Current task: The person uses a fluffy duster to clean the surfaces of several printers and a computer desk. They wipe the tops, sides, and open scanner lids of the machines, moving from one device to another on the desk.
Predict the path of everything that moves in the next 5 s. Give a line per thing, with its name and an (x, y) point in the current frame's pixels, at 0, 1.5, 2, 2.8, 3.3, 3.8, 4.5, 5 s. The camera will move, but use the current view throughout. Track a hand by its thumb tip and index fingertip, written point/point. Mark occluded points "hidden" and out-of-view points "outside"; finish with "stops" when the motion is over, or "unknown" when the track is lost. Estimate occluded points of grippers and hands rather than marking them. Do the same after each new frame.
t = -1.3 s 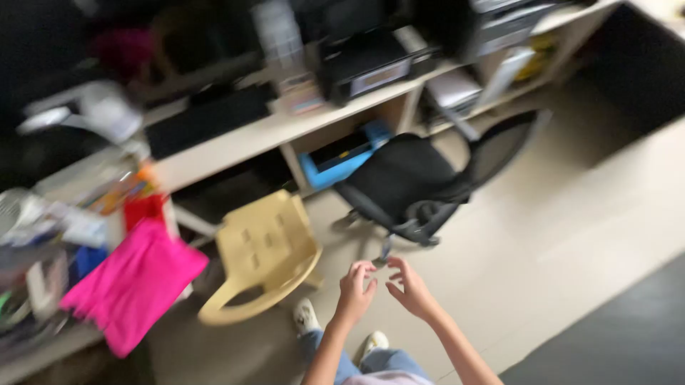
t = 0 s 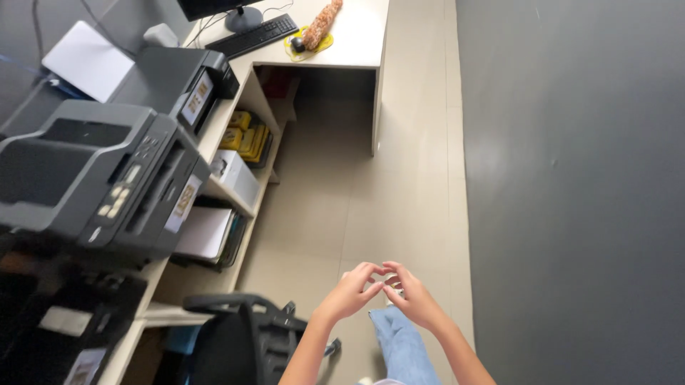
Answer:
orange and white fluffy duster: (321, 25) (321, 25) (323, 24) (319, 26) (289, 35) (247, 40) (241, 42) (265, 51)
black computer keyboard: (252, 37) (252, 37) (252, 37) (252, 37) (252, 37) (252, 37) (272, 70) (277, 71)
left hand: (383, 285)/(382, 273) (328, 53)/(324, 46) (326, 60)/(317, 49) (309, 44)/(312, 39) (281, 54)/(277, 51) (248, 69)/(242, 70) (240, 94)/(227, 97) (244, 96)/(234, 104)
right hand: (384, 288)/(384, 264) (336, 58)/(334, 51) (336, 38)/(327, 30) (342, 41)/(336, 34) (316, 51)/(320, 51) (275, 58)/(281, 57) (268, 58)/(275, 64) (293, 58)/(291, 53)

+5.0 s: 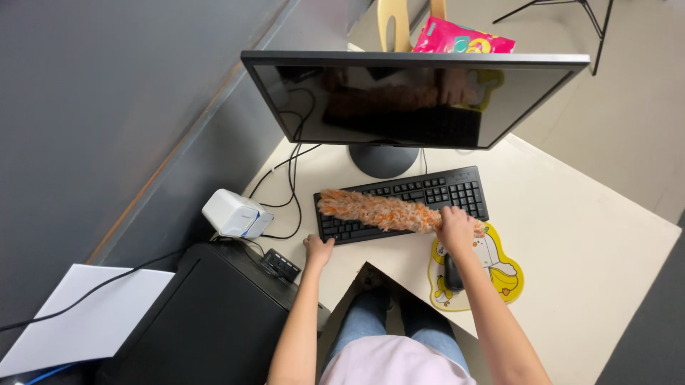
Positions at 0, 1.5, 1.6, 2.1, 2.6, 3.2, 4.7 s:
orange and white fluffy duster: (396, 214) (361, 216) (341, 223) (288, 260) (271, 253) (266, 261) outside
black computer keyboard: (401, 205) (428, 206) (428, 206) (428, 206) (428, 206) (428, 206) hidden
left hand: (333, 238)/(314, 237) (349, 246)/(339, 238) (338, 250)/(323, 239) (279, 269)/(268, 260) (220, 263)/(164, 242) (213, 256)/(177, 240) outside
right hand: (440, 225)/(441, 213) (401, 247)/(409, 239) (383, 253)/(387, 248) (325, 280)/(322, 261) (309, 274)/(313, 268) (309, 280)/(311, 266) outside

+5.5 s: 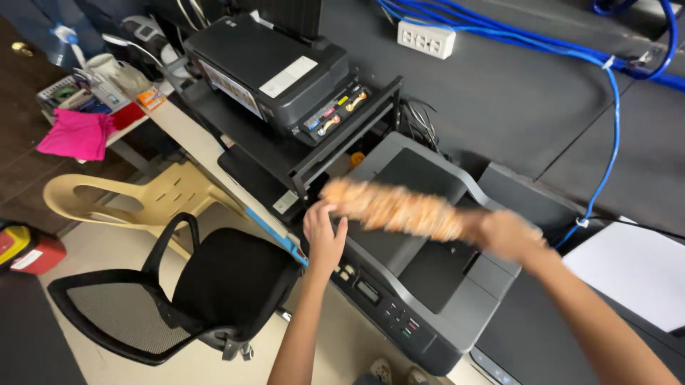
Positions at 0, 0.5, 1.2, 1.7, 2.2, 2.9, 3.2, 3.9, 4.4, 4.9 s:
orange and white fluffy duster: (412, 214) (482, 163) (508, 195) (442, 231) (474, 186) (475, 190) (481, 196) (502, 209) (435, 231) (497, 198)
dark printer document feeder flap: (409, 187) (407, 207) (487, 265) (529, 291) stops
left hand: (345, 220)/(333, 205) (382, 197)/(375, 182) (482, 321)/(500, 304) (478, 302)/(480, 286) (367, 233)/(369, 231) (357, 247)/(351, 233) (357, 248)/(351, 234) (364, 251)/(362, 238) (363, 251)/(350, 235) (366, 259)/(355, 243)
right hand: (470, 234)/(464, 220) (531, 212)/(534, 189) (555, 226)/(550, 201) (486, 241)/(472, 227) (505, 218)/(500, 198) (511, 222)/(508, 206) (525, 226)/(528, 217) (535, 228)/(539, 224) (491, 249)/(483, 237) (528, 237)/(529, 224)

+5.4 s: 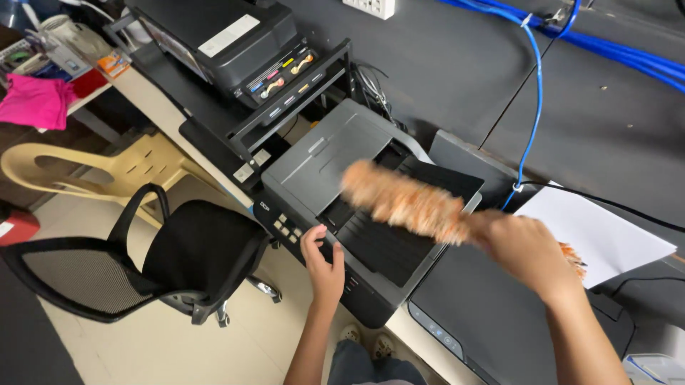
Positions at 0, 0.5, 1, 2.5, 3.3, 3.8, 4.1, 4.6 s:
orange and white fluffy duster: (437, 214) (419, 209) (447, 195) (432, 199) (454, 223) (455, 225) (424, 265) (445, 252)
left hand: (336, 244)/(322, 228) (337, 246)/(322, 230) (337, 247)/(322, 232) (344, 249)/(329, 234) (335, 251)/(326, 230) (341, 262)/(322, 228) (355, 263)/(320, 217) (367, 263)/(333, 213)
right hand: (474, 232)/(469, 218) (457, 225)/(449, 207) (484, 224)/(473, 202) (478, 220)/(465, 198) (471, 248)/(464, 237) (473, 262)/(470, 246) (457, 290)/(443, 274) (476, 285)/(469, 270)

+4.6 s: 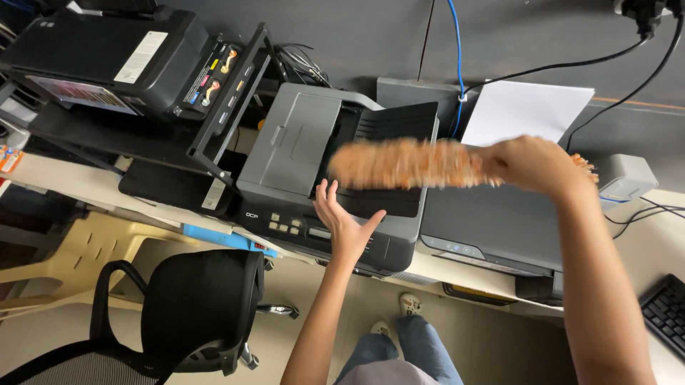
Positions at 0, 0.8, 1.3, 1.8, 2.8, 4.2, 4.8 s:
orange and white fluffy duster: (444, 165) (480, 109) (385, 134) (377, 134) (422, 180) (409, 146) (417, 166)
dark printer document feeder flap: (394, 152) (387, 165) (307, 151) (316, 152) stops
left hand: (384, 212)/(332, 183) (387, 221)/(378, 204) (289, 187)/(279, 193) (300, 198)/(264, 191) (362, 216)/(331, 203) (391, 216)/(376, 201) (393, 218)/(378, 204)
right hand: (483, 176)/(471, 168) (509, 148)/(512, 129) (428, 176)/(426, 160) (420, 157)/(418, 146) (461, 181)/(444, 172) (440, 150)/(430, 139) (426, 173)/(424, 168)

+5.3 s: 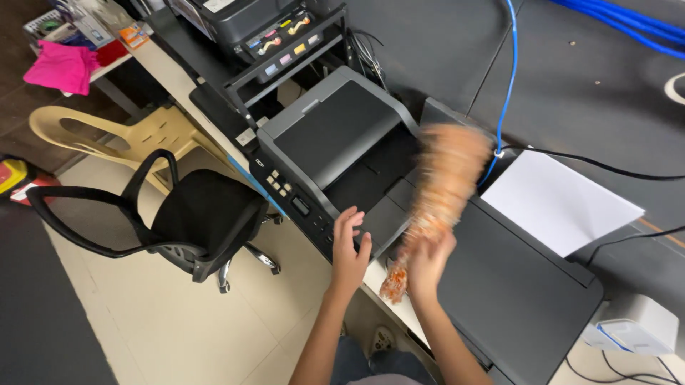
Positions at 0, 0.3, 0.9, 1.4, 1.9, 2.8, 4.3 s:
orange and white fluffy duster: (435, 209) (429, 202) (392, 187) (437, 215) (470, 201) (413, 214) (445, 227)
left hand: (366, 234)/(361, 214) (367, 236)/(362, 216) (358, 235)/(351, 213) (362, 234)/(358, 215) (366, 235)/(363, 215) (359, 239)/(354, 220) (357, 243)/(352, 227)
right hand: (419, 229)/(431, 217) (427, 241)/(441, 222) (398, 199)/(397, 192) (432, 251)/(445, 235) (471, 241)/(485, 218) (467, 247)/(444, 224) (492, 273)/(482, 241)

